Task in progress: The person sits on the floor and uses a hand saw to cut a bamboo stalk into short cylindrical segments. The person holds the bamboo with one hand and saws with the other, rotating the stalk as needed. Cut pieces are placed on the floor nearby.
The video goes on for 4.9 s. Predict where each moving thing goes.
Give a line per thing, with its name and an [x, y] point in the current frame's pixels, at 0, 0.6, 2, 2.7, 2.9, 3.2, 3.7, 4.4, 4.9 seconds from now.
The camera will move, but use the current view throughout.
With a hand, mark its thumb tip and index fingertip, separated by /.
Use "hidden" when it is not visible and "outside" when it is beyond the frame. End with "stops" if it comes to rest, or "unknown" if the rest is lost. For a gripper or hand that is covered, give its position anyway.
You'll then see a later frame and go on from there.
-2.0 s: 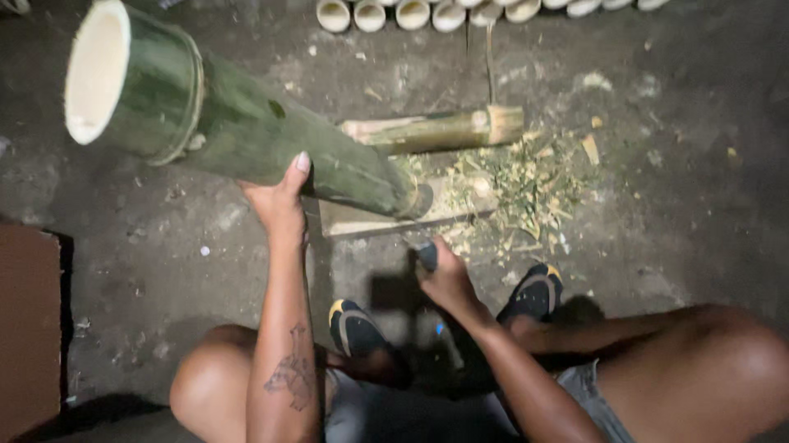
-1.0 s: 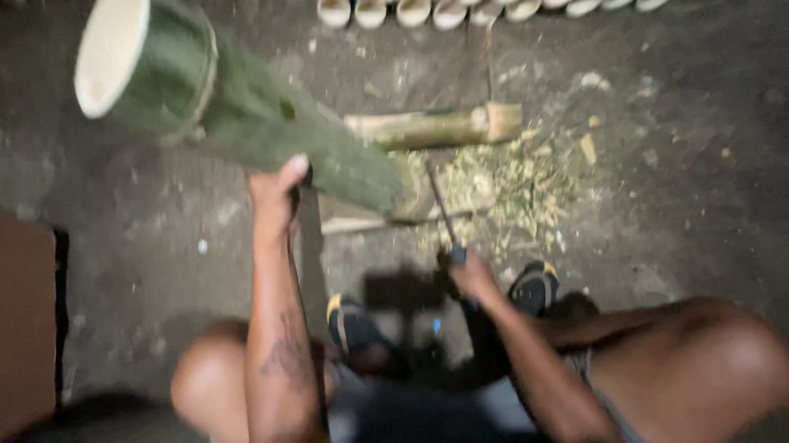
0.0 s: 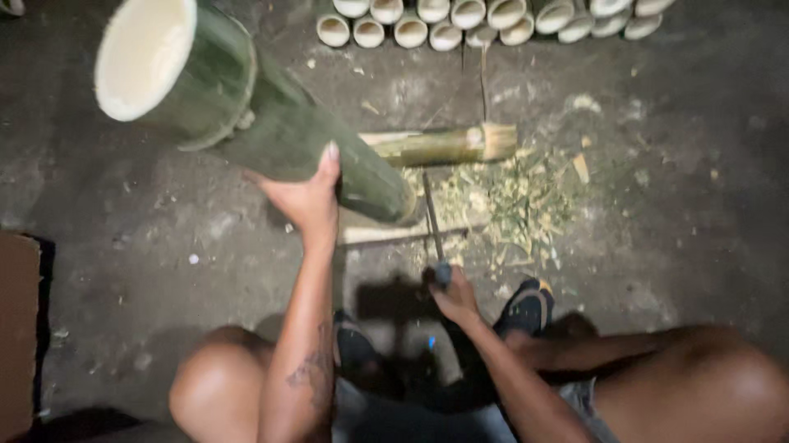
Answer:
large green bamboo stalk: [281, 133] [290, 116] [450, 132] [506, 186] [492, 146] [375, 117] [343, 121] [313, 124] [311, 124]
machete with dark handle: [434, 228] [428, 226] [484, 219] [531, 126] [508, 215] [457, 216] [450, 225] [440, 191] [443, 197]
left hand: [334, 139]/[250, 129] [333, 139]/[250, 132] [350, 156]/[386, 180] [477, 230]/[475, 138] [477, 202]/[447, 128] [420, 161]/[346, 130] [386, 146]/[314, 119] [376, 144]/[285, 149] [380, 143]/[284, 149]
right hand: [426, 275]/[435, 261] [437, 273]/[448, 253] [468, 262]/[476, 249] [500, 240]/[511, 224] [486, 238]/[501, 227] [443, 272]/[452, 261] [441, 278]/[455, 265] [435, 230]/[446, 215] [440, 224]/[450, 216]

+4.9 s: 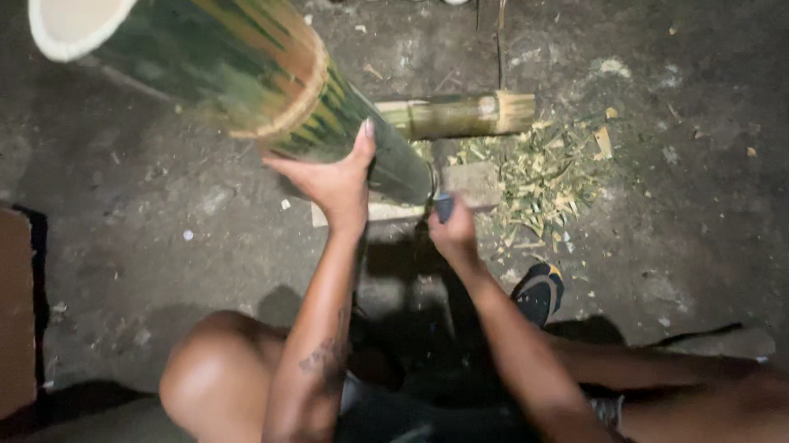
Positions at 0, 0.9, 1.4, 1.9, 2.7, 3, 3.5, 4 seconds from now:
large green bamboo stalk: [290, 108] [288, 132] [293, 108] [294, 97] [299, 112] [301, 109] [269, 114] [260, 121]
machete with dark handle: [440, 182] [438, 214] [431, 171] [432, 157] [445, 141] [427, 180] [450, 198] [444, 204]
left hand: [368, 127]/[263, 138] [352, 128]/[255, 139] [359, 120]/[260, 135] [365, 114]/[262, 128] [369, 132]/[266, 139] [372, 131]/[263, 139] [333, 133]/[241, 166] [324, 134]/[242, 152]
right hand: [438, 211]/[448, 201] [442, 239]/[449, 220] [435, 226]/[442, 213] [436, 222]/[441, 209] [438, 230]/[443, 224] [431, 242]/[437, 235] [451, 251]/[461, 246] [437, 237]/[436, 246]

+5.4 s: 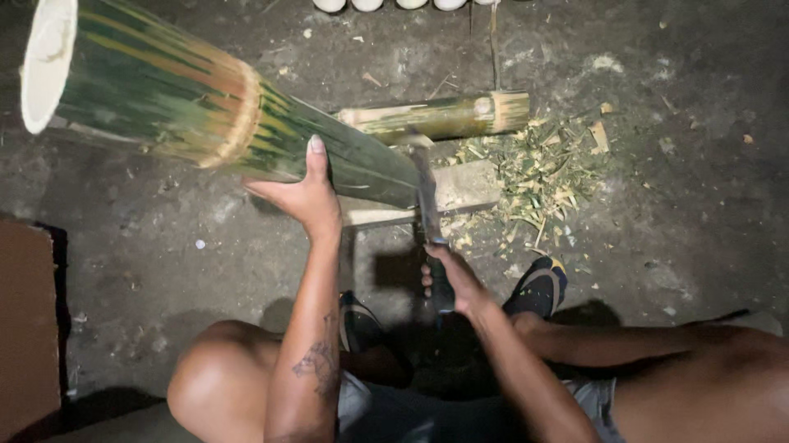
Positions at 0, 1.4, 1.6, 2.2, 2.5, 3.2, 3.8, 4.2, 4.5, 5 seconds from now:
large green bamboo stalk: [253, 127] [259, 120] [264, 123] [269, 113] [276, 119] [280, 113] [278, 126] [281, 113] [271, 111] [260, 125]
machete with dark handle: [428, 207] [428, 223] [417, 205] [400, 189] [434, 209] [426, 222] [447, 208] [454, 208] [444, 224] [420, 229]
left hand: [311, 135]/[243, 145] [307, 154]/[260, 131] [315, 150]/[277, 128] [318, 155]/[276, 129] [325, 153]/[279, 128] [332, 136]/[262, 119] [327, 140]/[273, 120] [328, 145]/[273, 118] [324, 147]/[266, 116] [300, 155]/[261, 134]
right hand: [431, 238]/[433, 247] [426, 240]/[434, 230] [425, 249]/[434, 231] [421, 255]/[430, 236] [434, 246]/[442, 232] [431, 250]/[433, 238] [441, 245]/[451, 234] [450, 258]/[457, 245] [446, 272]/[458, 257] [418, 249]/[429, 229]

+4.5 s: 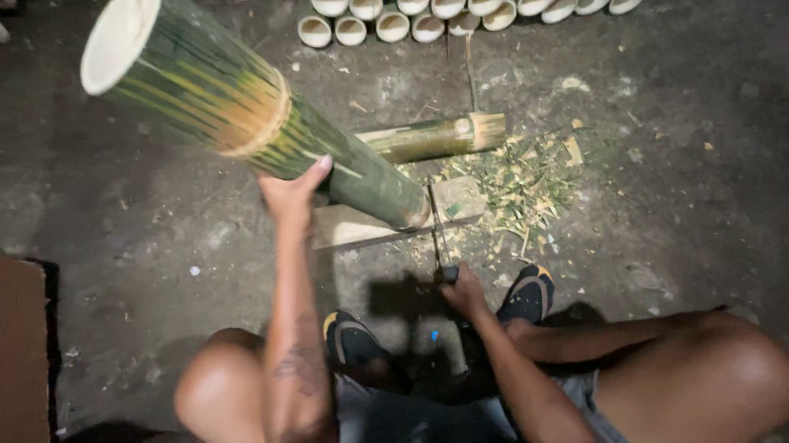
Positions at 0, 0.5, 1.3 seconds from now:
large green bamboo stalk: [277, 129] [267, 143] [264, 129]
machete with dark handle: [440, 234] [417, 236] [386, 178]
left hand: [326, 159]/[272, 135] [304, 168]/[267, 151] [311, 166]/[266, 151]
right hand: [445, 280]/[455, 264] [416, 255]/[426, 236] [415, 257]/[420, 241]

